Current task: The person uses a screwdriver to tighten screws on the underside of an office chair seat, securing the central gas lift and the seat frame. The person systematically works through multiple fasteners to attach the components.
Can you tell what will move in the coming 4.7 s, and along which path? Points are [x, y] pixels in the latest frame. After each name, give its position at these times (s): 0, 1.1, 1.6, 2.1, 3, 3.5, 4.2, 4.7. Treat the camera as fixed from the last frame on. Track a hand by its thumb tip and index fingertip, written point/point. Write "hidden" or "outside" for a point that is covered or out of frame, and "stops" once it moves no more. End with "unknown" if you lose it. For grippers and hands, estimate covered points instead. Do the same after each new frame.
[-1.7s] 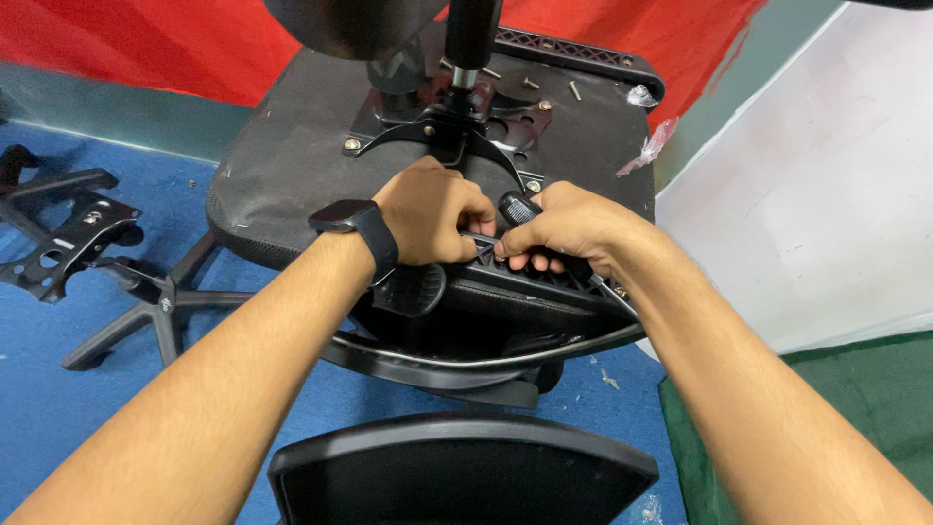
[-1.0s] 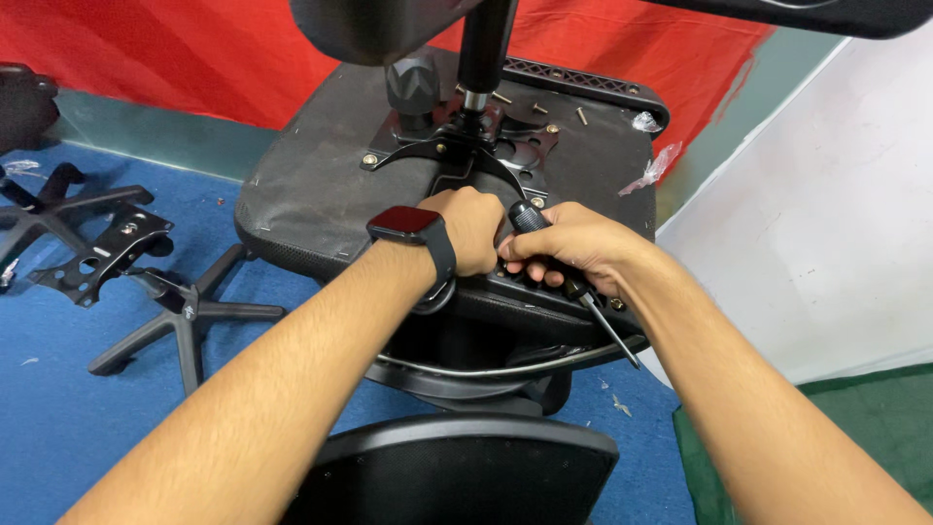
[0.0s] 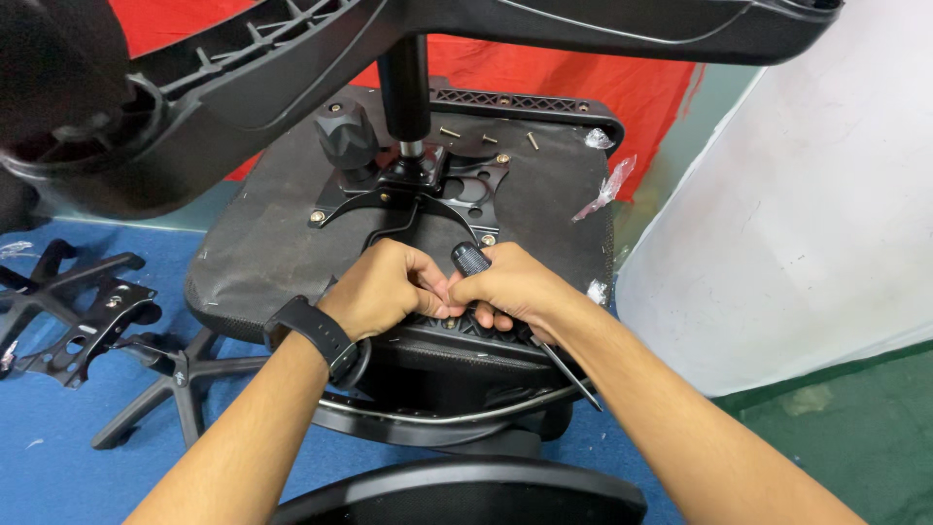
black-handled screwdriver: [522, 321] [451, 269] [438, 269] [423, 277] [417, 284] [427, 277] [419, 219] [420, 232]
silver armrest screw: [450, 311] [427, 312] [422, 317] [419, 319] [411, 315] [418, 318] stops
left hand: [448, 312]/[449, 300] [414, 324]/[423, 313] [413, 314]/[419, 304] [410, 312]/[424, 294] [412, 304]/[420, 291] [410, 305]/[419, 292] [409, 300]/[415, 291] [420, 339]/[415, 328]
right hand: [454, 295]/[452, 298] [430, 305]/[456, 298] [436, 315]/[448, 305] [428, 317]/[439, 304] [414, 324]/[420, 304] [419, 310]/[437, 295] [379, 186]/[382, 135] [384, 212]/[395, 161]

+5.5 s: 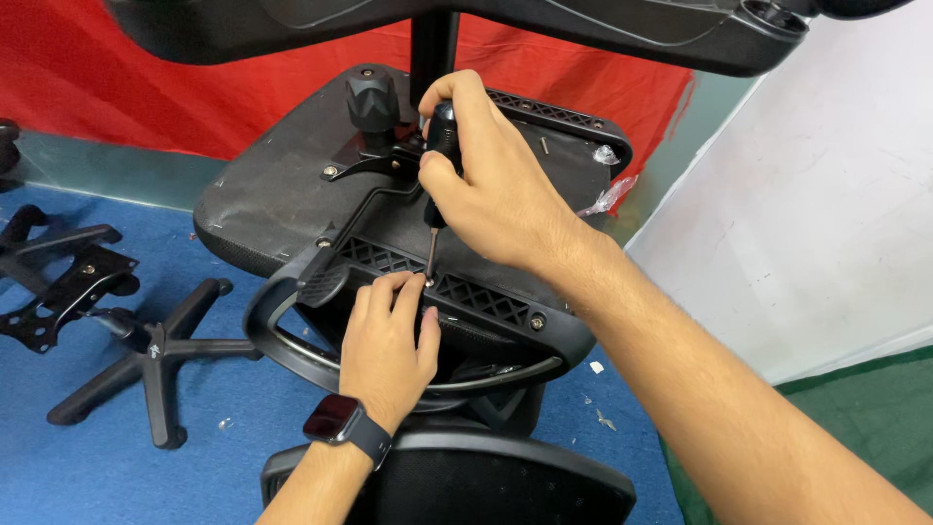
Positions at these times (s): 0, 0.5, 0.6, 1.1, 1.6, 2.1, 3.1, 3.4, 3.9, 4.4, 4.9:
black-handled screwdriver: [437, 190] [428, 200] [429, 211] [431, 217] [418, 224] [417, 216] [419, 215] [423, 211] [421, 209] [426, 206] [416, 213]
silver armrest screw: [429, 281] [427, 283] [428, 284] [424, 287] [420, 287] [418, 284] [420, 286] [427, 285] [419, 286] [411, 284] [399, 285]
left hand: [432, 311]/[418, 274] [410, 302]/[416, 283] [411, 301]/[416, 284] [417, 308]/[422, 285] [422, 310]/[422, 283] [418, 305]/[417, 280] [421, 311]/[414, 280] stops
right hand: [428, 154]/[429, 110] [409, 153]/[409, 107] [400, 161]/[420, 121] [383, 171]/[421, 142] [388, 181]/[415, 156] [377, 198]/[429, 170] [384, 156]/[424, 142] [386, 176]/[423, 149] [387, 165]/[430, 146] [399, 163]/[449, 162] [388, 178]/[440, 163]

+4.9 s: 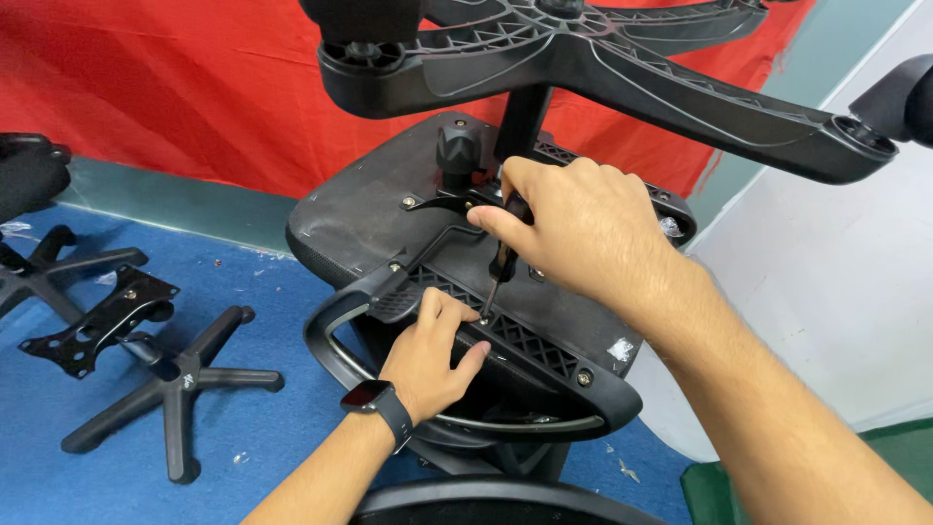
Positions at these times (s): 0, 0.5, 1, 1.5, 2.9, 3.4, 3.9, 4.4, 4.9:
black-handled screwdriver: [504, 254] [494, 250] [489, 249] [489, 250] [491, 249] [488, 244] [503, 248] [486, 248] [492, 241]
left hand: [484, 348]/[472, 314] [482, 348]/[471, 312] [494, 365]/[468, 313] [491, 368]/[465, 312] [486, 365]/[460, 308] [483, 365]/[457, 308] [484, 363]/[459, 308] stops
right hand: [484, 221]/[528, 210] [466, 223]/[500, 201] [461, 217]/[500, 203] [474, 199]/[493, 190] [483, 207]/[500, 184] [475, 220]/[502, 214] [488, 218]/[518, 201] [471, 228]/[496, 208] [484, 229]/[488, 198]

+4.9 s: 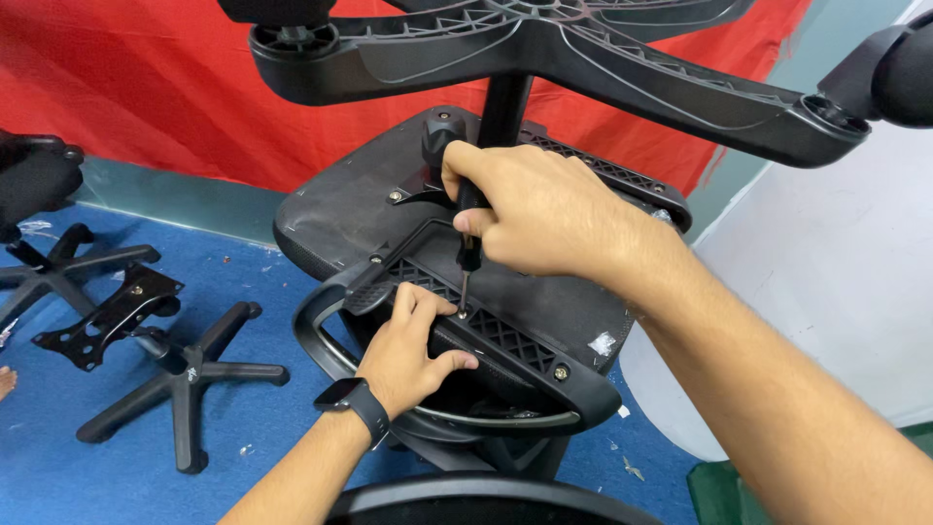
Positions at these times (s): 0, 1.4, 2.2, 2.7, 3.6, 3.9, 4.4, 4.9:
black-handled screwdriver: [469, 239] [579, 180] [567, 197] [558, 200] [545, 201] [545, 199] [545, 196] [529, 202]
left hand: [476, 360]/[450, 306] [474, 324]/[445, 316] [537, 301]/[515, 267] [539, 302]/[519, 265] [532, 299]/[519, 265] [533, 299]/[517, 267] [534, 298]/[514, 270] [532, 298]/[517, 276]
right hand: [460, 227]/[465, 195] [555, 170]/[576, 146] [554, 179]/[567, 157] [551, 179]/[564, 157] [528, 159]/[551, 145] [549, 146]/[570, 129] [537, 149]/[575, 151] [524, 144]/[527, 133]

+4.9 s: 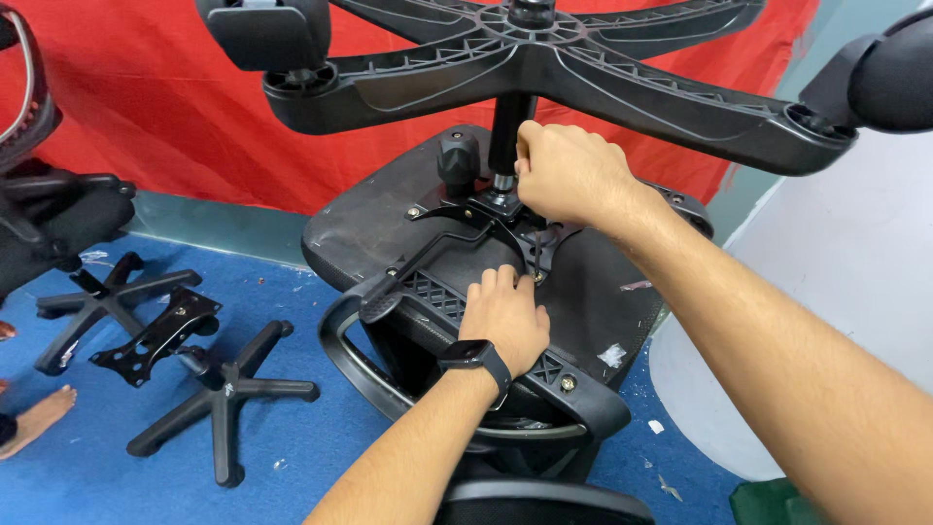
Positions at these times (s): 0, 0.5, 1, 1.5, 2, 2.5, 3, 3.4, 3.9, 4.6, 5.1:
black-handled screwdriver: [534, 219] [534, 207] [549, 198] [569, 196] [642, 218] [581, 225] [568, 221] [547, 233] [519, 239] [450, 217] [435, 217]
left hand: [543, 311]/[527, 290] [544, 311]/[525, 297] [539, 307]/[523, 298] [545, 316]/[525, 309] [378, 255]/[369, 247] [366, 298]/[362, 272] [397, 341]/[386, 320] [468, 388]/[445, 365] [526, 387]/[504, 380] [428, 288]/[422, 269] [428, 289]/[423, 272]
right hand: [525, 164]/[529, 153] [516, 150]/[543, 139] [540, 154]/[565, 148] [562, 164]/[597, 156] [651, 206]/[677, 192] [590, 212]/[616, 194] [583, 202]/[609, 177] [562, 216]/[585, 178] [527, 227]/[545, 205] [448, 200]/[467, 175] [436, 198]/[447, 174]

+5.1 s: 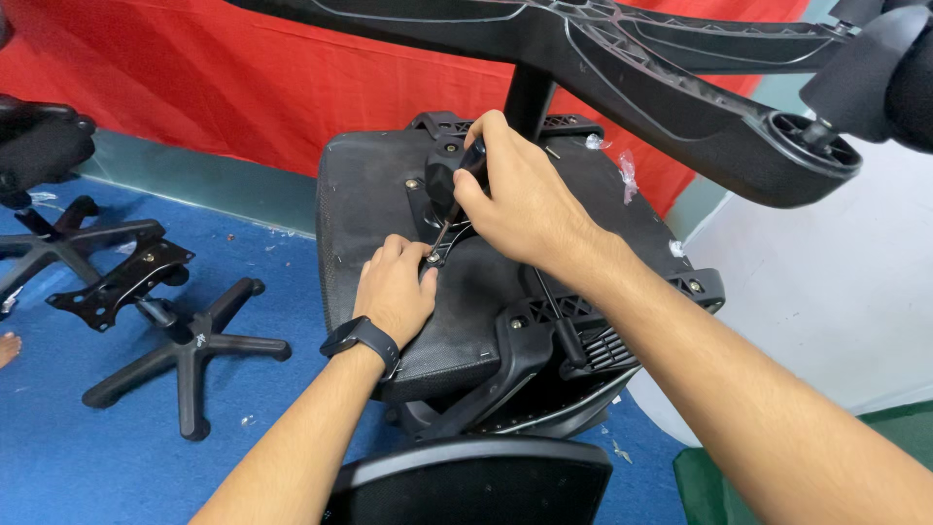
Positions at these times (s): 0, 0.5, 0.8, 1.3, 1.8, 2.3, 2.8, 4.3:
black-handled screwdriver: [459, 197] [447, 191] [434, 192] [437, 189] [463, 188] [448, 189] [471, 183] [479, 191]
left hand: [434, 272]/[429, 252] [433, 271]/[428, 250] [433, 273]/[422, 251] [431, 274]/[415, 257] [432, 273]/[412, 256] [433, 272]/[410, 255] [437, 269]/[405, 251] [443, 282]/[419, 271]
right hand: [464, 175]/[476, 149] [446, 163]/[459, 134] [410, 159]/[434, 142] [427, 158]/[444, 134] [470, 154]/[486, 127] [428, 161]/[474, 138] [457, 144]/[487, 122] [469, 160]/[486, 154]

